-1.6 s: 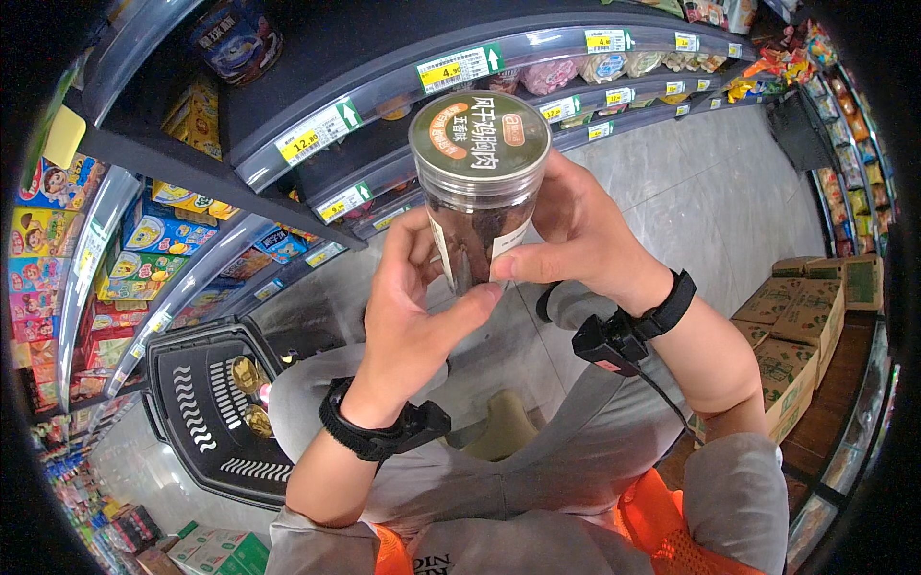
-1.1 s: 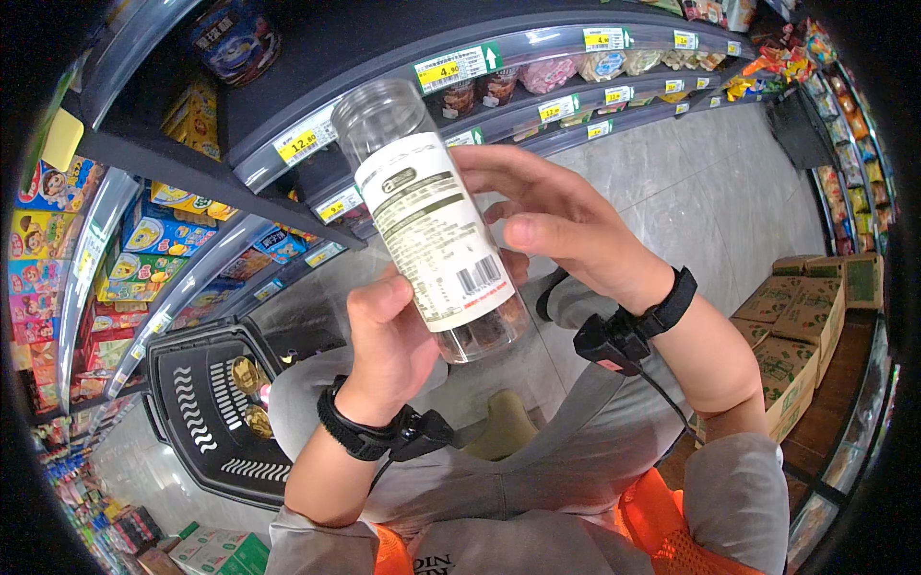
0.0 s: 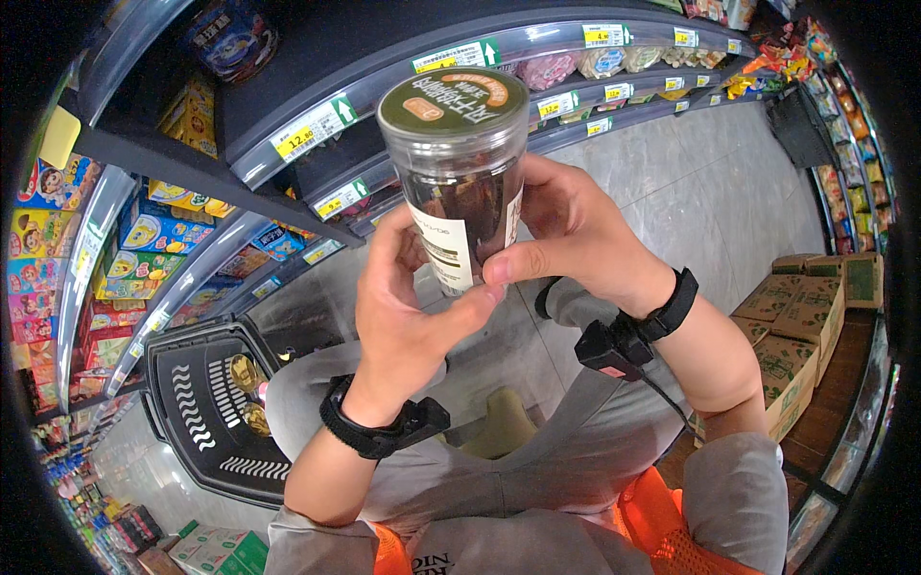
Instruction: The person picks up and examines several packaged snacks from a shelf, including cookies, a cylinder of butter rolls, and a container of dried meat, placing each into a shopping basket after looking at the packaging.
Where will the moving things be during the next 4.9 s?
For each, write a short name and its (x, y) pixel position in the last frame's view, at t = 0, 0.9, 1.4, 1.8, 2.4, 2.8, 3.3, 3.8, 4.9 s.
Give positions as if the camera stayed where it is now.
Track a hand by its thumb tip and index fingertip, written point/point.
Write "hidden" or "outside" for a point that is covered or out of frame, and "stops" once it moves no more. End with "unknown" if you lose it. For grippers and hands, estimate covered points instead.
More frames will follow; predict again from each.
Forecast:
clear jar of dried chicken with green lid: (460, 187) (478, 232) (485, 182) (300, 359) (225, 449) (259, 414) (270, 414) (272, 413) (263, 419)
left hand: (496, 285)/(441, 202) (405, 278)/(510, 246) (474, 257)/(400, 173) (288, 384)/(189, 336) (235, 457)/(207, 444) (268, 435)/(240, 415) (282, 437)/(254, 396) (282, 437)/(263, 404) (272, 436)/(261, 412)
right hand: (492, 276)/(456, 188) (533, 278)/(458, 207) (509, 228)/(513, 137) (376, 302)/(339, 220) (247, 453)/(221, 438) (282, 415)/(268, 400) (284, 406)/(272, 398) (289, 407)/(274, 401) (247, 393)/(240, 386)

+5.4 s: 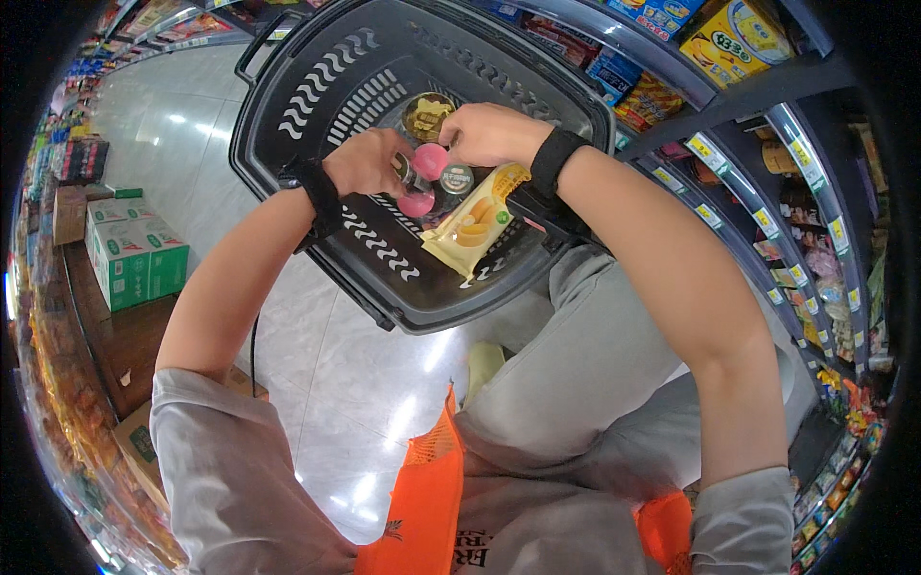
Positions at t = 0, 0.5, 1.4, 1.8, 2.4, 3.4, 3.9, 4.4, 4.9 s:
clear jar of dried chicken with green lid: (407, 172) (425, 188) (417, 196) (413, 201) (413, 205) (419, 205) (430, 203) (438, 202) (424, 194)
left hand: (398, 190)/(409, 160) (415, 206)/(435, 173) (400, 200)/(427, 173) (402, 198)/(423, 168) (395, 208)/(420, 183) (400, 203)/(418, 176) (452, 186)/(434, 156) (430, 220)/(427, 202) (406, 192)/(395, 183)
right hand: (449, 161)/(449, 144) (449, 166)/(447, 148) (478, 196)/(468, 182) (475, 198)/(469, 184) (474, 197)/(467, 182) (477, 198)/(470, 183) (483, 199)/(481, 187) (483, 198)/(480, 182) (458, 98)/(460, 99)

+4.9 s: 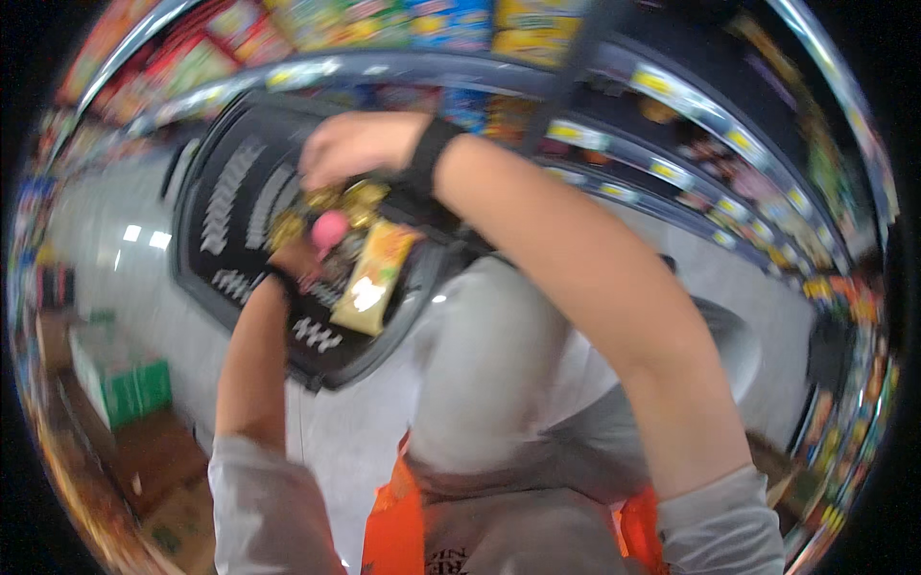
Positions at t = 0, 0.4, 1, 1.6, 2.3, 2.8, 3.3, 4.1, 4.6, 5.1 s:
octagonal tub of pink milk crisps: hidden (761, 192) (761, 192) (752, 189) (770, 213) (813, 266) (790, 240) (776, 244) (784, 248) (769, 253)
left hand: (329, 265)/(319, 260) (375, 157)/(369, 138) (733, 225)/(728, 202) (736, 218)/(728, 170) (741, 235)/(743, 194) (801, 257)/(779, 215) (770, 244)/(770, 193) (761, 207)/(746, 212) (773, 280)/(777, 200) (745, 253)/(769, 220)
right hand: (309, 187)/(318, 183) (548, 76)/(538, 87) (738, 201)/(739, 195) (753, 207)/(762, 196) (767, 232)/(782, 216) (819, 281)/(803, 262) (792, 272)/(782, 232) (793, 261)/(770, 235) (785, 248)/(764, 238) (782, 246)/(750, 246)

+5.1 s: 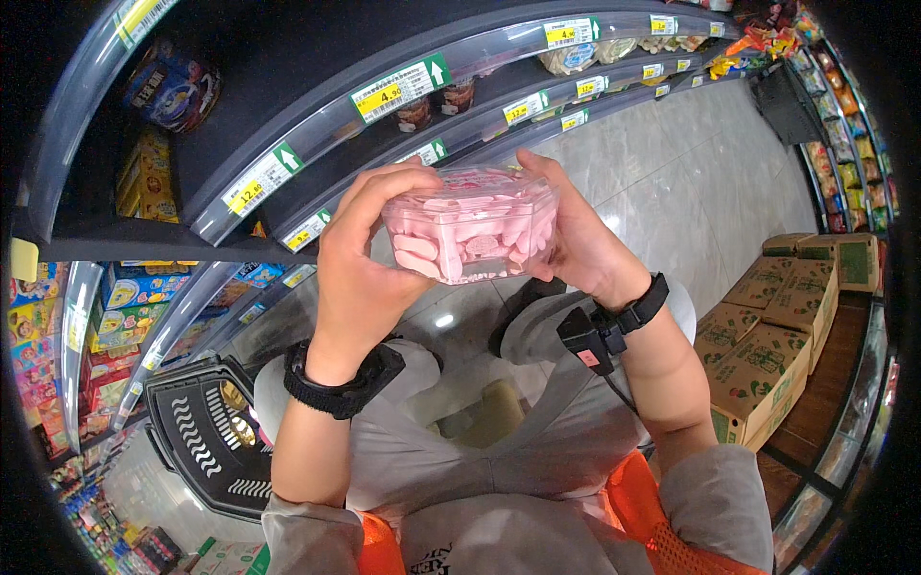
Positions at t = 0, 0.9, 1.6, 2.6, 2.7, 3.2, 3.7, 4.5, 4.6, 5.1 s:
octagonal tub of pink milk crisps: (469, 224) (462, 211) (458, 208) (467, 195) (457, 183) (464, 198) (432, 218) (420, 195) (368, 221) (181, 440)
left hand: (453, 245)/(436, 181) (451, 254)/(425, 182) (436, 213)/(424, 181) (385, 184)/(411, 163) (381, 182)/(403, 163) (401, 193)/(387, 164) (398, 204)/(400, 185) (383, 193)/(352, 139) (326, 249)/(257, 185) (164, 438)/(173, 427)
right hand: (533, 146)/(477, 206) (542, 152)/(503, 224) (530, 208)/(492, 175) (530, 180)/(495, 179) (534, 166)/(497, 171) (494, 217)/(489, 174) (471, 241)/(467, 218) (498, 206)/(463, 125) (470, 265)/(456, 118) (199, 454)/(161, 426)

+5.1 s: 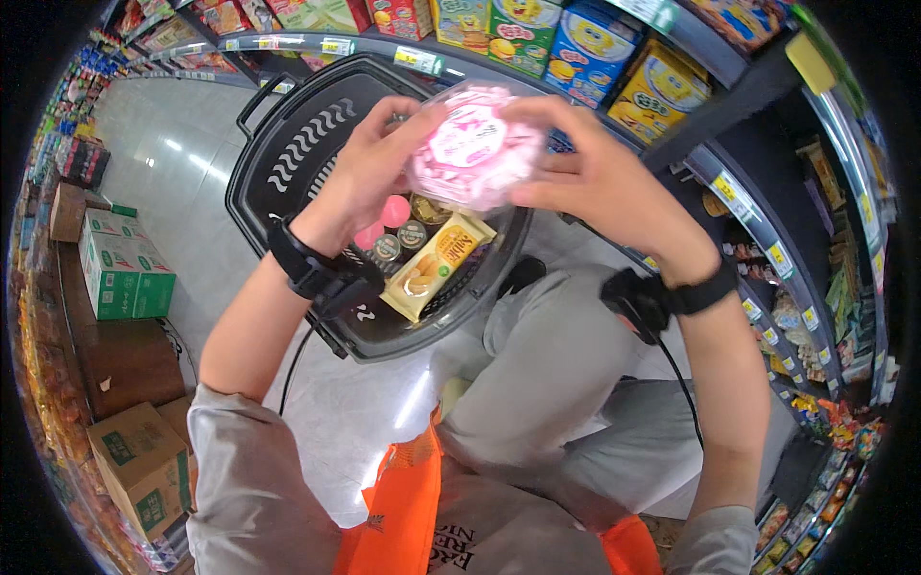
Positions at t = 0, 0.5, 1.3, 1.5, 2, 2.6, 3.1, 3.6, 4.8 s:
octagonal tub of pink milk crisps: (472, 147) (429, 195) (433, 193) (429, 192) (438, 190) hidden hidden hidden hidden
octagonal tub of white milk crisps with blue label: (790, 324) (790, 324) (790, 324) (790, 324) (790, 324) (790, 324) (782, 308) (784, 311) (778, 377)
left hand: (438, 111)/(432, 118) (411, 173)/(403, 176) (438, 212)/(417, 182) (417, 232)/(393, 192) (418, 226)/(415, 215) (710, 308)/(710, 298) (768, 324)/(771, 290) (773, 317)/(765, 289) (767, 368)/(766, 343)
right hand: (521, 195)/(510, 117) (442, 212)/(424, 186) (441, 165)/(438, 162) (531, 178)/(515, 176) (684, 218)/(660, 208) (772, 328)/(775, 334) (778, 323)/(792, 321) (780, 322)/(796, 321) (787, 388)/(781, 368)

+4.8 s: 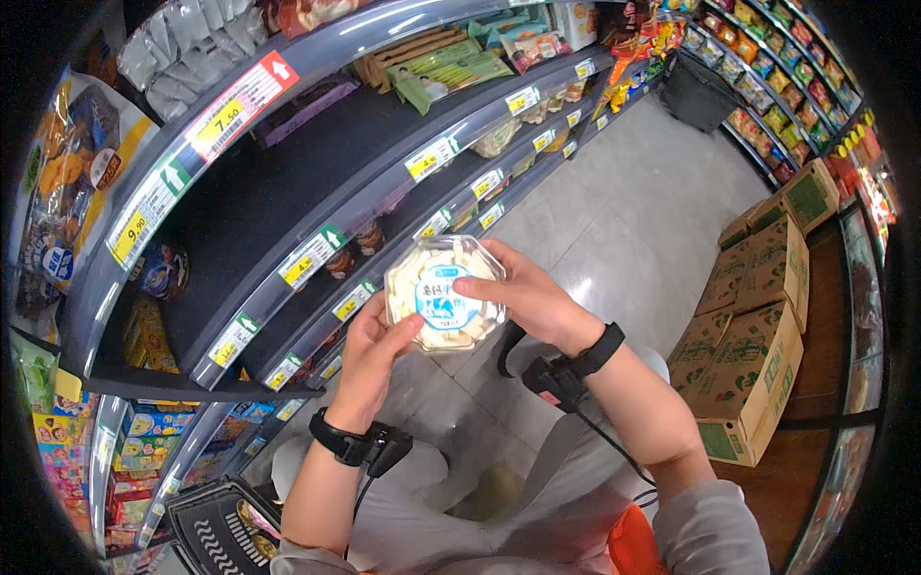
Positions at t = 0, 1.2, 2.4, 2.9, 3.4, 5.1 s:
octagonal tub of white milk crisps with blue label: (445, 293) (405, 294) (410, 292) (418, 283) (379, 302) (405, 303)
left hand: (418, 323)/(408, 290) (396, 310)/(391, 285) (377, 304)/(387, 272) (400, 305)/(373, 280) (332, 308)/(385, 278) (402, 325)/(388, 278)
right hand: (460, 281)/(455, 255) (439, 295)/(441, 255) (458, 274)/(449, 241) (455, 271)/(455, 231) (443, 345)/(425, 280) (433, 315)/(439, 261)

